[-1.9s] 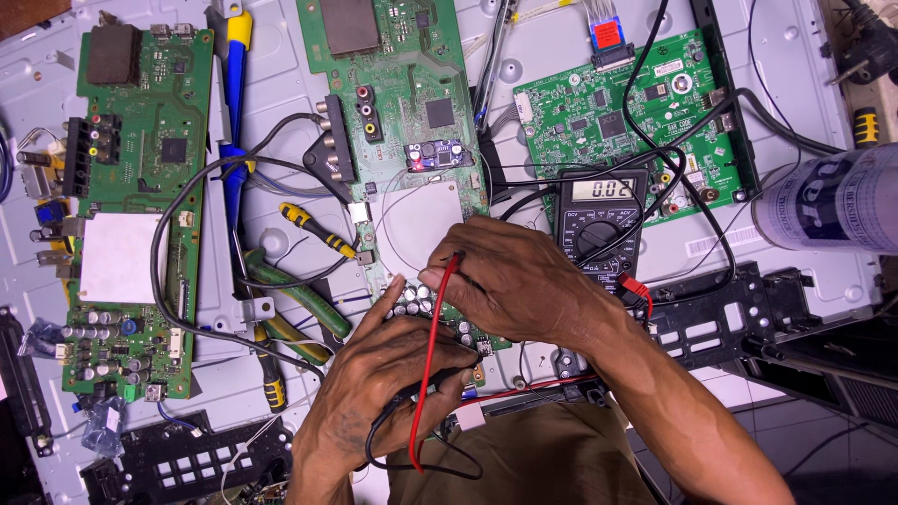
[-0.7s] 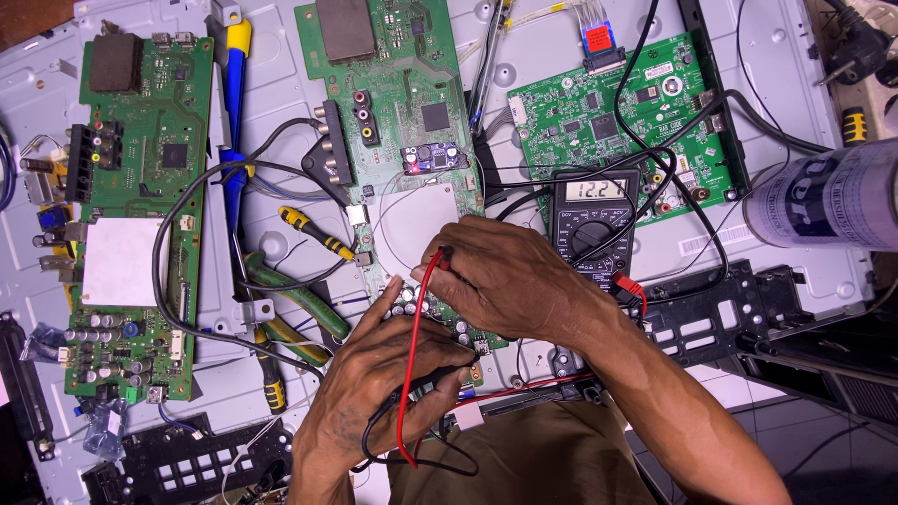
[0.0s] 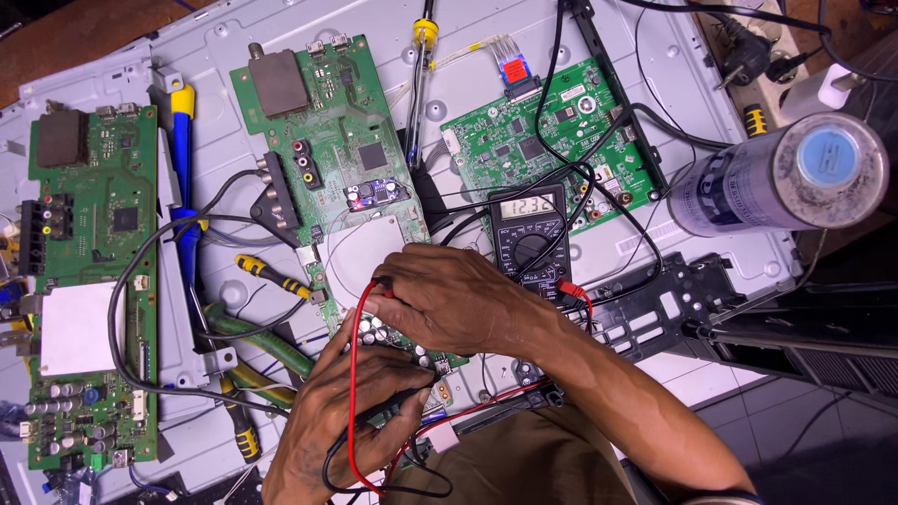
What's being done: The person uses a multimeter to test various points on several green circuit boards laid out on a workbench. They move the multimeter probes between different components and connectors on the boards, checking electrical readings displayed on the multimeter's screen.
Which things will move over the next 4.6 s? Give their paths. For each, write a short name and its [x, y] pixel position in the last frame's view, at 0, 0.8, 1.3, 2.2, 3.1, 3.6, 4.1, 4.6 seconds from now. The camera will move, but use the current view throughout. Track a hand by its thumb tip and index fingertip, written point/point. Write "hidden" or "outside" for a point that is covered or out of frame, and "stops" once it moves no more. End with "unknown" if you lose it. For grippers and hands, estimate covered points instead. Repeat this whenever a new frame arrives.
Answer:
red multimeter probe: [376, 286] [395, 288] [360, 341] [376, 305] [379, 301] stops
black multimeter probe: [396, 401] [383, 402] [314, 315] [342, 243] [345, 241] stops
left hand: [424, 389]/[433, 383] [415, 394]/[420, 389] [348, 333]/[370, 304] [358, 272]/[369, 253] [355, 272]/[369, 255] [352, 272]/[364, 257] stops
right hand: [370, 304]/[403, 302] [370, 296]/[383, 301] [374, 369]/[337, 344] [384, 209]/[419, 231] [403, 211]/[414, 242] [374, 205]/[407, 258] [364, 204]/[407, 252] [371, 198]/[405, 231]

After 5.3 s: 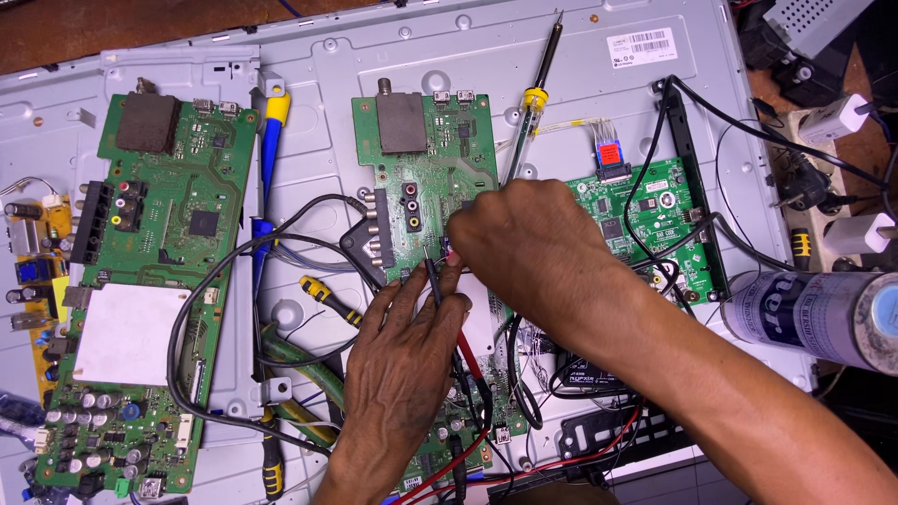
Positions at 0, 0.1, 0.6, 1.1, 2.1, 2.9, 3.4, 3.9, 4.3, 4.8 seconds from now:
red multimeter probe: [467, 352] [466, 352] [464, 356] [466, 395] [580, 432] [563, 471] [520, 365] [504, 357] stops
black multimeter probe: [434, 283] [432, 283] [431, 285] [432, 314] [437, 457] [419, 442] [459, 472] stops
left hand: [429, 328]/[455, 314] [425, 333]/[456, 310] [426, 332]/[457, 309] [459, 353]/[481, 319] [458, 428]/[459, 381] [459, 426]/[460, 413] [491, 461]/[493, 456] stops
right hand: [488, 240]/[486, 249] [488, 233]/[483, 257] [495, 222]/[484, 233] [501, 418]/[479, 371] [545, 427]/[529, 415] [536, 449]/[525, 455] [504, 375]/[496, 379] [491, 366]/[484, 378] [490, 366]/[483, 376] [498, 373]/[491, 380]

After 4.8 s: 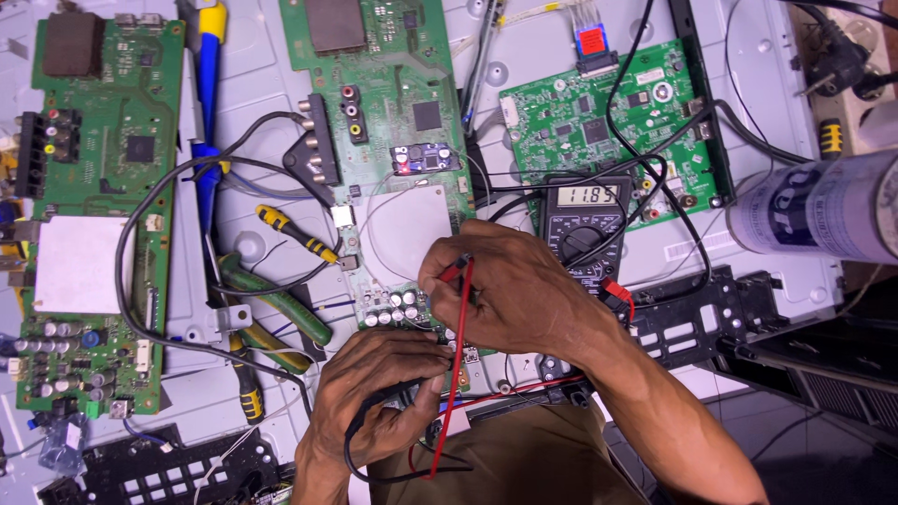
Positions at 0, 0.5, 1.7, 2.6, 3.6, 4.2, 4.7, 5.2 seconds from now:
red multimeter probe: [450, 272] [450, 272] [455, 283] [382, 276] [402, 267] [405, 269] stops
black multimeter probe: [401, 389] [402, 389] [404, 389] [348, 213] [397, 207] [401, 205] stops
left hand: [437, 375]/[443, 368] [440, 375]/[446, 368] [440, 378]/[446, 370] [402, 246]/[395, 216] [419, 239]/[420, 219] [417, 244]/[424, 214] [419, 243]/[424, 215] [412, 245]/[425, 210]
right hand: [450, 288]/[442, 296] [446, 286]/[441, 296] [450, 297]/[442, 301] [417, 316]/[373, 287] [458, 218]/[414, 167] [465, 222]/[416, 173] [447, 213]/[417, 168] [447, 228]/[414, 187]

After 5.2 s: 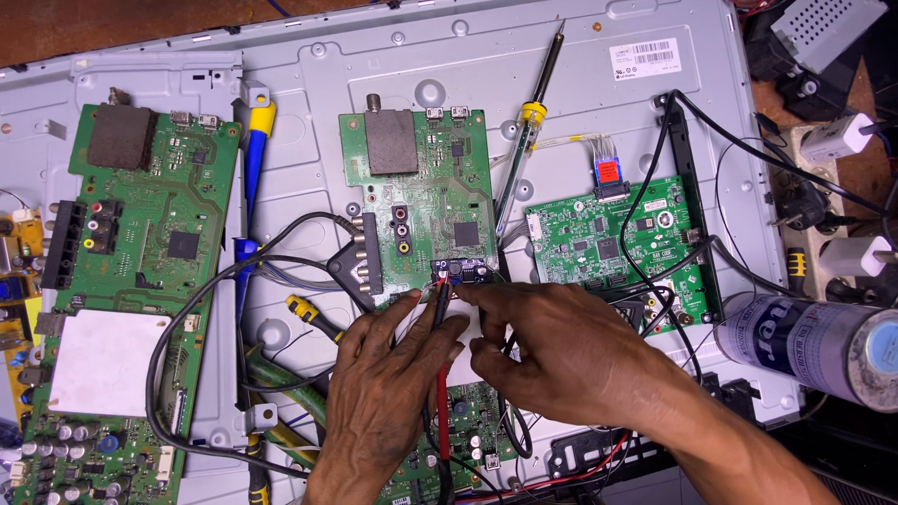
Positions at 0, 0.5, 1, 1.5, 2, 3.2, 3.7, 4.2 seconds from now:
red multimeter probe: [442, 379] [443, 377] [441, 378] [446, 444] [586, 492] [503, 386] [488, 384] [487, 386]
black multimeter probe: [441, 309] [442, 308] [439, 308] [433, 330] [417, 469] outside stops
left hand: [444, 353]/[460, 321] [450, 353]/[461, 321] [446, 353]/[461, 319] [443, 369]/[461, 321] [440, 467]/[430, 401] [474, 495]/[486, 491] stops
right hand: [488, 350]/[452, 299] [478, 393]/[442, 282] [477, 396]/[450, 286] [465, 462]/[446, 419] [541, 483]/[553, 465] [479, 397]/[479, 401] [483, 401]/[475, 402] [477, 405]/[471, 407]

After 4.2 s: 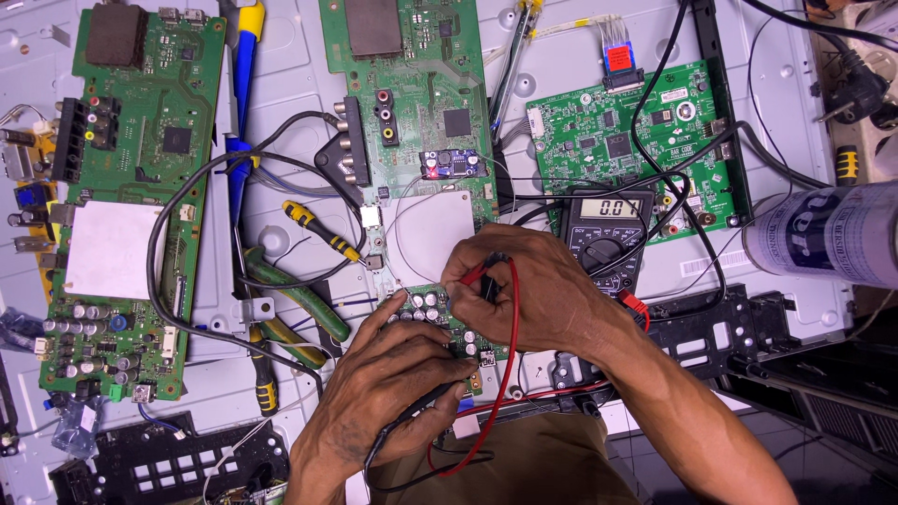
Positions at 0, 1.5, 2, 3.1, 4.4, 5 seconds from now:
red multimeter probe: [474, 274] [473, 276] [474, 275] [538, 257] [533, 260] [567, 353]
black multimeter probe: [424, 403] [424, 404] [426, 404] [355, 315] [362, 327] [328, 379]
left hand: [463, 378]/[472, 371] [463, 383]/[476, 373] [462, 383]/[478, 373] [442, 358]/[370, 277] [454, 358]/[360, 270] [358, 364]/[345, 288]
right hand: [464, 292]/[458, 296] [466, 295]/[460, 291] [464, 295]/[459, 289] [511, 253]/[494, 214] [496, 263]/[490, 220] [567, 370]/[534, 336]

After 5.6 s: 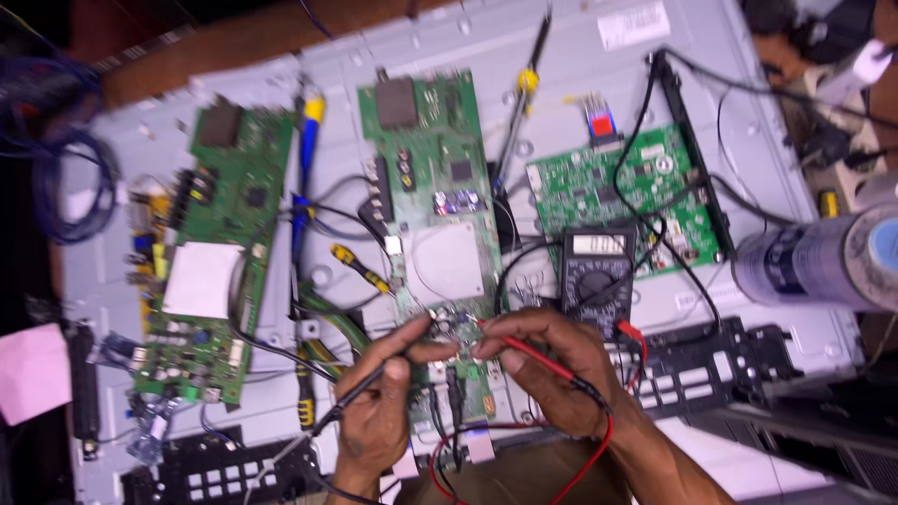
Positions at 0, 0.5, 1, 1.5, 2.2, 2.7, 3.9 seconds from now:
red multimeter probe: [536, 356] [457, 329] [479, 297] [490, 300] [610, 313] [543, 329] [544, 304]
black multimeter probe: [362, 384] [346, 344] [382, 329] [395, 350] [382, 355] [395, 348] [414, 362]
left hand: [400, 362]/[424, 320] [375, 321]/[411, 291] [403, 310]/[429, 285] [418, 339]/[426, 294] [411, 342]/[430, 308] [417, 337]/[429, 338] [433, 356]/[444, 352]
right hand: [509, 358]/[493, 333] [414, 340]/[395, 312] [449, 300]/[442, 305] [469, 308]/[450, 278] [582, 309]/[557, 297] [517, 334]/[497, 317] [538, 320]/[532, 301]

